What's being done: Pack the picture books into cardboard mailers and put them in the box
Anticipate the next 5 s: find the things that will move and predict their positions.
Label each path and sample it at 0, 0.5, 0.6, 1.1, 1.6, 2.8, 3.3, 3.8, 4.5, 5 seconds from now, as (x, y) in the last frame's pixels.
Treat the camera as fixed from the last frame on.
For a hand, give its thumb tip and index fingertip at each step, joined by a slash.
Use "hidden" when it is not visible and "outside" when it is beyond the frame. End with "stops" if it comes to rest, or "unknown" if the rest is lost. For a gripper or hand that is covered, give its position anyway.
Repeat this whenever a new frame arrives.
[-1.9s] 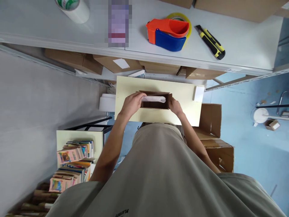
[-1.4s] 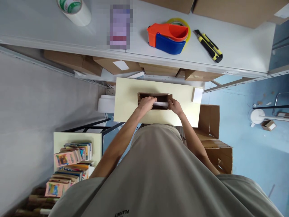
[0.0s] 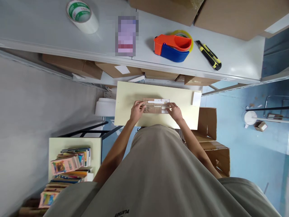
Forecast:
orange and blue tape dispenser: (173, 46) (173, 46) (173, 46) (172, 47) (164, 93) (157, 118) (169, 109) (168, 107) (167, 107) (193, 109)
left hand: (145, 106)/(146, 103) (145, 106)/(148, 104) (145, 104)/(147, 102) (170, 56)/(173, 50) (159, 104)/(157, 103) (144, 107)/(145, 110) (139, 102)/(140, 105) (144, 102)/(145, 105) (147, 103)/(147, 104) (148, 103)/(147, 105)
right hand: (167, 108)/(166, 104) (170, 107)/(167, 105) (170, 106)/(168, 103) (168, 54)/(172, 46) (161, 100)/(162, 98) (150, 120)/(159, 121) (159, 112)/(172, 113) (159, 109)/(170, 111) (160, 110)/(170, 112) (189, 111)/(196, 113)

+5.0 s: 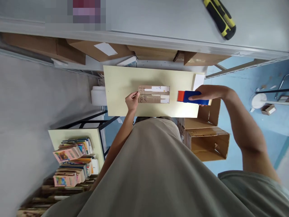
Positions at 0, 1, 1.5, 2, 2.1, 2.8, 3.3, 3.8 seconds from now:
brown cardboard mailer: (154, 95) (154, 94) (154, 93) (144, 92) stops
orange and blue tape dispenser: (192, 97) (178, 93) (176, 90) (164, 99) (162, 99) (167, 126) (172, 121) (174, 107)
left hand: (139, 91)/(139, 93) (138, 91)/(138, 92) (138, 90)/(140, 92) (134, 100)/(130, 92) (134, 101)/(126, 92) (155, 134)/(155, 128) (162, 128)/(162, 128) (153, 109)/(152, 110)
right hand: (186, 101)/(195, 102) (174, 97)/(177, 96) (176, 86)/(175, 94) (164, 98)/(163, 101) (161, 101)/(162, 102) (165, 133)/(166, 124) (171, 129)/(171, 119) (173, 114)/(176, 104)

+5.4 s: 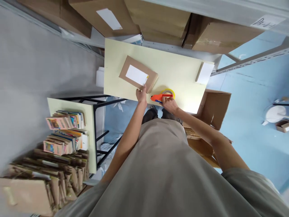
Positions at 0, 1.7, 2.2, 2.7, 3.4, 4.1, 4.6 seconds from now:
brown cardboard mailer: hidden (126, 67) (133, 66) (135, 69) (138, 74) (133, 74) (130, 69)
orange and blue tape dispenser: (163, 96) (132, 88) (155, 95) (158, 96) (163, 82) (164, 75) (168, 63)
right hand: (160, 103)/(163, 98) (129, 92)/(130, 91) (150, 100)/(153, 95) (157, 101)/(158, 97) (162, 87)/(162, 83) (161, 80)/(164, 75) (164, 63)/(172, 63)

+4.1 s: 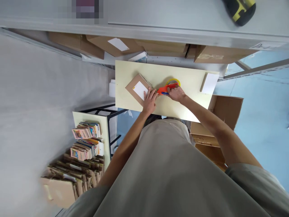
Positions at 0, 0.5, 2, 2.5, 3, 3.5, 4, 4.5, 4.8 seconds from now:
brown cardboard mailer: (140, 90) (136, 91) (150, 92) (174, 95) (173, 91) stops
orange and blue tape dispenser: (168, 87) (170, 82) outside stops
white adhesive label: hidden hidden hidden hidden hidden hidden (209, 82) (210, 82) (214, 79)
left hand: (153, 104)/(158, 94) (161, 95)/(160, 84) (140, 78)/(140, 80) (162, 94)/(158, 99) (162, 96)/(160, 92) (154, 95)/(157, 89) (170, 93)/(173, 88) (185, 91)/(188, 88) (203, 90)/(207, 84)
right hand: (165, 94)/(168, 87) (166, 84)/(174, 81) (171, 93)/(162, 95) (192, 93)/(188, 97) unknown

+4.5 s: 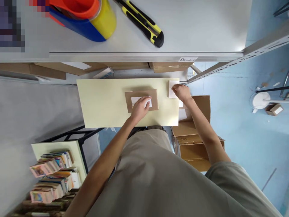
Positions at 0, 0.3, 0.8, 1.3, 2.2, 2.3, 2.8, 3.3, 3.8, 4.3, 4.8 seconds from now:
white adhesive label: (173, 89) (174, 85) (175, 83) (174, 82) (176, 84) (176, 84) (183, 89) (138, 111) (91, 115) (55, 120) (50, 125)
left hand: (149, 101)/(153, 97) (168, 96)/(171, 90) (171, 94)/(172, 85) (172, 92)/(172, 85) (173, 98)/(173, 86) (174, 98)/(172, 86) (171, 98)/(172, 94) (121, 127)/(124, 125) (70, 134)/(80, 132) (49, 132)/(60, 130) (50, 134)/(56, 133)
right hand: (173, 88)/(172, 89) (176, 72)/(176, 72) (174, 70)/(174, 71) (174, 68)/(173, 70) (181, 72)/(179, 75) (184, 71)/(181, 74) (198, 85)/(195, 87) (149, 104)/(154, 104) (97, 107)/(109, 106) (67, 114)/(77, 110) (49, 131)/(54, 134)

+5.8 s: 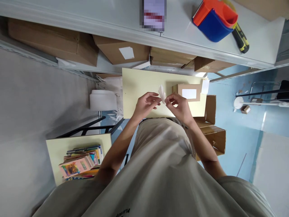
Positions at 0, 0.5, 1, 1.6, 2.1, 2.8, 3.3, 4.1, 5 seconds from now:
white adhesive label: (162, 95) (163, 94) (176, 100) (184, 96) (193, 98) (191, 104) (190, 94) (186, 93) (186, 93)
left hand: (162, 100)/(158, 97) (137, 90)/(133, 90) (94, 65)/(95, 75) (182, 96)/(175, 97) (190, 94)/(184, 96) (187, 101)/(181, 104) (184, 92)/(181, 95) (180, 91)/(180, 93) (178, 91)/(179, 93)
right hand: (164, 100)/(165, 103) (173, 98)/(175, 101) (182, 100)/(182, 104) (180, 106)/(177, 107) (200, 99)/(197, 101) (200, 104)/(198, 107) (197, 94)/(196, 98) (193, 92)/(191, 94) (189, 97)/(190, 88)

